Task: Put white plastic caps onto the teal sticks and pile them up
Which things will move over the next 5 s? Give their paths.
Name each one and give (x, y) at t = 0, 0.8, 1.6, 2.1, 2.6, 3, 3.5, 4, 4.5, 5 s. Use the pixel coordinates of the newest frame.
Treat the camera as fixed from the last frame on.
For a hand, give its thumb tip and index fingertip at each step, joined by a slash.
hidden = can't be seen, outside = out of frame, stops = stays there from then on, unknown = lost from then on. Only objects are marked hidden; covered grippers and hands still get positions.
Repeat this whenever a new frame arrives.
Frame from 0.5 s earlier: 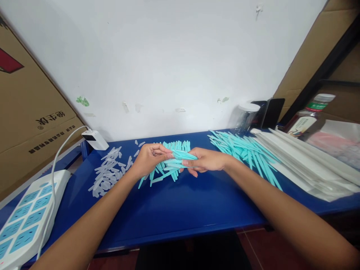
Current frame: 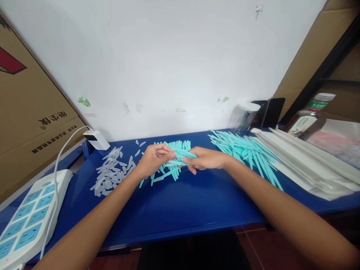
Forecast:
bunch of teal sticks: (182, 158) (186, 149) (185, 148) (185, 149) (184, 152) (183, 155) (184, 157) (184, 158) (183, 161) (182, 163)
left hand: (177, 156)/(173, 155) (151, 154)/(155, 140) (156, 141)/(159, 141) (159, 144)/(162, 141) (163, 139)/(163, 145) (170, 147)/(170, 144) (170, 146)/(170, 146) (170, 149)/(170, 148) (171, 148)/(169, 153) (176, 156)/(173, 159)
right hand: (183, 160)/(192, 172) (185, 147)/(193, 162) (185, 146)/(193, 161) (183, 147)/(192, 161) (184, 150)/(193, 165) (184, 155)/(195, 170) (183, 158)/(196, 173) (184, 158)/(196, 172) (184, 162)/(197, 176) (181, 163)/(197, 179)

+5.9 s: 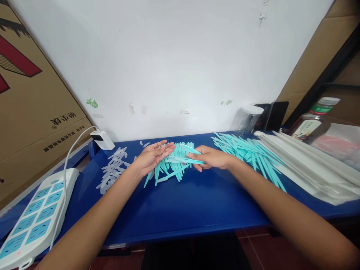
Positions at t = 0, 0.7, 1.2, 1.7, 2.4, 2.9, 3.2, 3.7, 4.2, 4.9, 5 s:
left hand: (167, 148)/(168, 141) (166, 148)/(165, 145) (162, 139)/(164, 144) (169, 150)/(173, 143) (165, 144)/(164, 146) (168, 142)/(165, 147) (161, 141)/(160, 146) (167, 150)/(168, 144) (170, 161)/(168, 160) (175, 174)/(168, 172) (175, 173)/(168, 170)
right hand: (189, 155)/(197, 169) (188, 156)/(199, 171) (188, 156)/(199, 171) (188, 157)/(200, 172) (188, 157)/(200, 173) (189, 157)/(200, 172) (188, 157)/(200, 174) (188, 157)/(200, 173) (191, 150)/(189, 162) stops

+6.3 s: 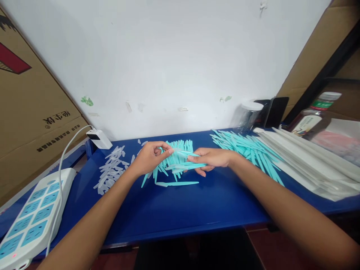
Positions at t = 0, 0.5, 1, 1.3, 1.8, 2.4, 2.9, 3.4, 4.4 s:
bunch of teal sticks: (187, 160) (188, 163) (189, 162) (189, 161) (188, 165) (187, 146) (206, 124) (213, 124) (214, 132)
left hand: (174, 151)/(172, 155) (175, 154)/(172, 156) (172, 148)/(171, 148) (174, 152)/(173, 150) (179, 158)/(178, 156) (166, 137)/(170, 141) (168, 141)/(172, 157) (171, 144)/(173, 157) (173, 147)/(175, 157)
right hand: (188, 158)/(192, 175) (188, 160)/(192, 177) (189, 159)/(193, 176) (189, 159)/(189, 174) (188, 163)/(203, 180) (189, 144)/(185, 159) (204, 124)/(204, 134) (205, 125)/(209, 133) (205, 126)/(211, 135)

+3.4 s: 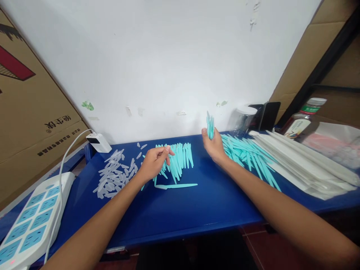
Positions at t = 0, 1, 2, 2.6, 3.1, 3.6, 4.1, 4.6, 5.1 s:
bunch of teal sticks: (210, 127) (212, 135) (218, 127) hidden hidden hidden hidden hidden hidden
bunch of teal sticks: hidden hidden hidden (188, 154) (188, 154) (188, 154) (188, 156) (193, 142) (183, 144)
left hand: (170, 147)/(172, 160) (172, 150)/(174, 159) (172, 150)/(171, 157) (154, 148)/(148, 154) (147, 175)/(144, 169) (143, 179)/(141, 172) (142, 177)/(141, 172) (144, 171)/(140, 171) (158, 154)/(155, 156)
right hand: (203, 128)/(206, 136) (202, 129)/(208, 138) (209, 125)/(214, 132) (207, 142)/(214, 142) (190, 182)/(194, 181) (217, 142)/(226, 145) (187, 156)/(193, 153) (193, 148)/(195, 151) (185, 148)/(192, 154)

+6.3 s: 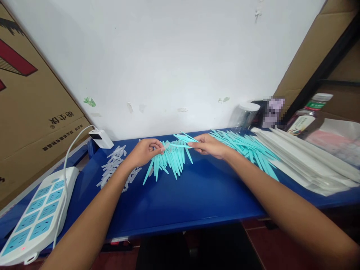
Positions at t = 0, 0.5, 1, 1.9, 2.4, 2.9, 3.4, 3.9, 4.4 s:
left hand: (166, 149)/(164, 151) (162, 143)/(163, 143) (164, 147)/(168, 145) (162, 151)/(163, 139) (166, 141)/(165, 141) (167, 140)/(166, 139) (166, 139)/(166, 140) (168, 144)/(166, 141) (171, 148)/(170, 148)
right hand: (188, 145)/(193, 150) (189, 143)/(195, 148) (186, 145)/(195, 149) (189, 139)/(196, 144) (189, 139)/(198, 145) (186, 146)/(196, 150) (187, 149)/(197, 153) (188, 150)/(198, 153) (188, 153)/(199, 154)

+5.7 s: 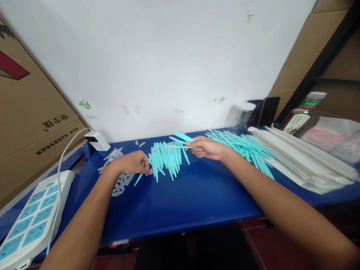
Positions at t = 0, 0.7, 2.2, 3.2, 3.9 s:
bunch of teal sticks: (182, 140) (180, 152) (179, 156) (184, 143) (179, 153)
white plastic cap: (151, 171) (164, 144) (167, 150) hidden hidden
left hand: (154, 174)/(146, 175) (164, 148)/(163, 147) (175, 154)/(169, 159) (146, 160)/(141, 160) (163, 144)/(160, 143)
right hand: (186, 144)/(191, 149) (184, 149)/(194, 155) (176, 160)/(193, 160) (183, 143)/(193, 149) (181, 152)/(187, 160)

